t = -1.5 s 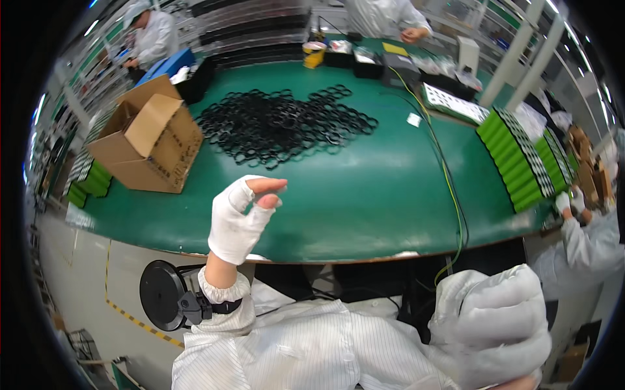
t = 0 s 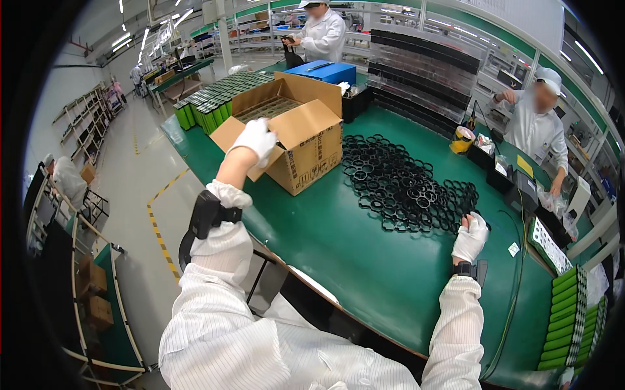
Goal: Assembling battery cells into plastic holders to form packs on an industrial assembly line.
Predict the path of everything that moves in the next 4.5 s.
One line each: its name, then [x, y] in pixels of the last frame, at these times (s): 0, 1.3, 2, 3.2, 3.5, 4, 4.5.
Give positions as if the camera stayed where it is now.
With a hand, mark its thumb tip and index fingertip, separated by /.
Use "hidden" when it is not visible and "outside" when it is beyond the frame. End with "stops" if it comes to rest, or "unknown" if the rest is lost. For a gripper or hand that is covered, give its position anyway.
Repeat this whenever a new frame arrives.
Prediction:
black plastic cell holder: [459, 216] [433, 270] [433, 285] [429, 268] stops
left hand: [272, 140]/[270, 130] [273, 170]/[256, 142] [423, 274]/[419, 276] [399, 219]/[400, 207] [293, 131]/[295, 121] [281, 140]/[282, 132] [279, 143]/[287, 134]
right hand: [466, 222]/[471, 214] [461, 260]/[456, 258] [470, 267]/[464, 280] [442, 277]/[454, 255] [445, 272]/[452, 258] stops

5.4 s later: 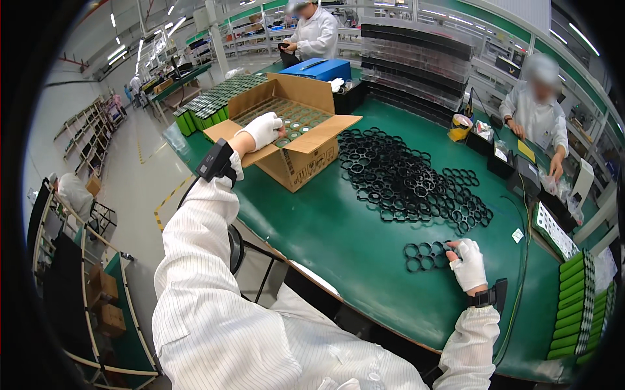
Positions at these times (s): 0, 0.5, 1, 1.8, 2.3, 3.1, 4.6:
cardboard divider grid: [290, 120] [290, 120] [290, 120] [290, 120] [290, 120] [282, 123] [271, 112]
left hand: [279, 136]/[280, 133] [289, 132]/[281, 131] [280, 137]/[278, 135] [281, 131]/[277, 131] [253, 121]/[252, 118] [254, 119]/[259, 114] [246, 92]/[244, 91]
right hand: [449, 256]/[452, 246] [449, 257]/[452, 247] [447, 257]/[450, 248] [448, 257]/[450, 248] [453, 255]/[455, 247] [322, 126]/[326, 123] [325, 98]/[318, 97]

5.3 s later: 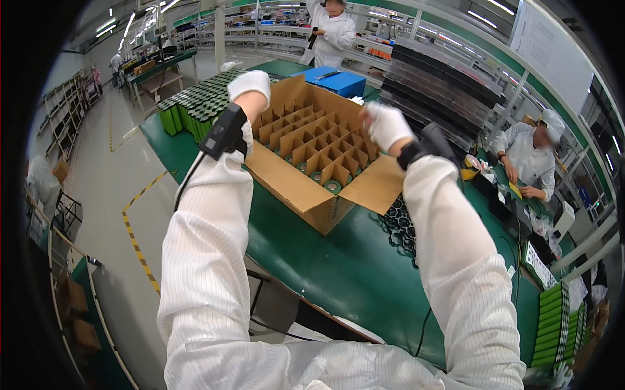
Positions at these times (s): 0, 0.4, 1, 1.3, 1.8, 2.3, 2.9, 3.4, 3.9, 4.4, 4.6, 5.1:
cardboard divider grid: [314, 141] [309, 141] [306, 143] [304, 142] [312, 129] [316, 109] [375, 136] [436, 190] [542, 268] [547, 324] [498, 249] [166, 268]
left hand: [259, 92]/[253, 89] [267, 88]/[261, 84] [254, 115]/[238, 102] [257, 134]/[247, 128] [264, 111]/[257, 113] [250, 54]/[241, 60] [312, 70]/[303, 71] [422, 191]/[431, 173] [459, 313]/[466, 281] [465, 353]/[476, 295] [440, 363]/[437, 303] [173, 332]/[179, 319]
right hand: [359, 123]/[352, 123] [365, 146]/[359, 139] [363, 144]/[359, 138] [363, 142]/[361, 140] [371, 131]/[366, 122] [383, 73]/[379, 67] [420, 97]/[419, 84] [450, 175]/[427, 175] [558, 305]/[557, 290] [583, 337]/[578, 326] [548, 303]/[534, 283] [345, 328]/[337, 275]

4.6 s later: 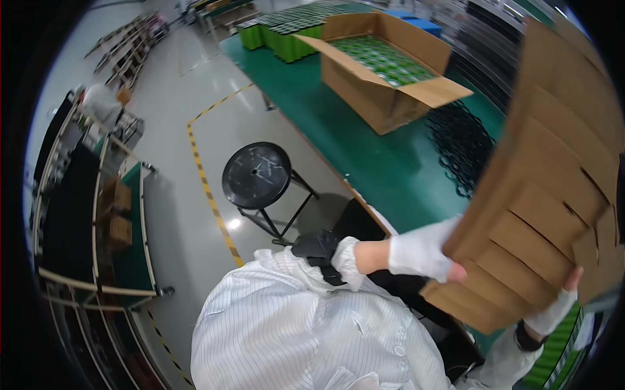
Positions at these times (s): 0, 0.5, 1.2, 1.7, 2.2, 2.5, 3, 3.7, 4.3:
black plastic cell holder: [507, 269] [507, 269] [507, 269] [507, 269] [511, 263] [505, 265] [494, 242] stops
cardboard divider grid: [542, 195] [231, 143] [267, 183] [272, 179] [323, 195] stops
green battery cell: hidden hidden hidden hidden hidden hidden hidden [386, 72] [402, 64]
green battery cell: hidden hidden hidden hidden hidden hidden hidden [390, 70] [408, 53]
left hand: [461, 276]/[474, 217] [215, 198]/[225, 191] [257, 202]/[258, 204] [259, 152]/[251, 148] [404, 74]/[404, 71] [391, 76]/[385, 69] [385, 80]/[389, 72] [384, 73]/[388, 68] [412, 39]/[404, 25]
right hand: [577, 278]/[568, 253] [381, 198]/[388, 154] [451, 252]/[453, 226] [466, 253]/[471, 236] [485, 280]/[500, 262] [487, 287]/[501, 272] [490, 264]/[489, 251] [500, 253]/[505, 246] [509, 252]/[513, 245]

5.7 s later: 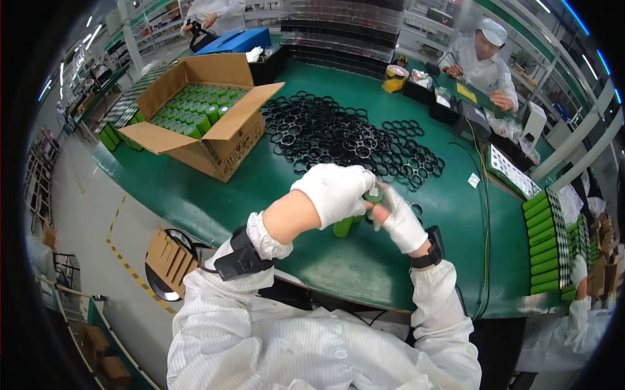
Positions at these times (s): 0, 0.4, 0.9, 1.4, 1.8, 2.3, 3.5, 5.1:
green battery cell: [345, 220] [360, 185] [394, 178] stops
green battery cell: [367, 202] [393, 188] [417, 184] [413, 183] [413, 186] [418, 176] stops
green battery cell: hidden hidden hidden hidden hidden hidden [207, 117] [403, 202]
green battery cell: hidden hidden hidden hidden hidden hidden [195, 128] [354, 167]
left hand: [366, 206]/[368, 187] [369, 203]/[360, 172] [399, 190]/[391, 166] [398, 193]/[394, 172] [380, 188]/[381, 162] [213, 98]/[208, 89] [202, 110]/[184, 101] [319, 154]/[342, 171]
right hand: [372, 208]/[371, 184] [388, 202]/[394, 183] [411, 193]/[420, 181] [405, 193]/[414, 177] [408, 195]/[416, 175] [436, 176]/[435, 163] [442, 175]/[444, 167] [389, 209]/[402, 199]

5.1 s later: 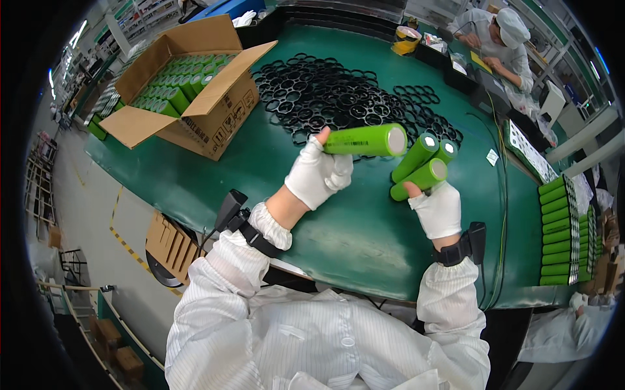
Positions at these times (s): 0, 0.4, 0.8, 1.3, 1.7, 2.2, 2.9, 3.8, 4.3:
green battery cell: [419, 180] [420, 169] [418, 170] [414, 170] [414, 171] [412, 169] [413, 169] [406, 179] [406, 179]
green battery cell: [364, 140] [385, 168] [425, 200] [437, 178] [435, 177] [435, 175] [433, 177] [425, 186] [425, 186]
left hand: [322, 124]/[350, 145] [346, 142]/[364, 171] [386, 181]/[391, 198] [407, 194]/[392, 173] [408, 195]/[392, 174] [407, 194]/[392, 171] [405, 191]/[389, 153] [389, 193]/[392, 137] [199, 37]/[197, 29]
right hand: [403, 188]/[417, 177] [402, 188]/[420, 184] [426, 211]/[436, 183] [425, 177]/[443, 170] [420, 181]/[445, 176] [425, 176]/[445, 171] [422, 183]/[440, 167] [439, 194]/[444, 139] [455, 158]/[454, 135]

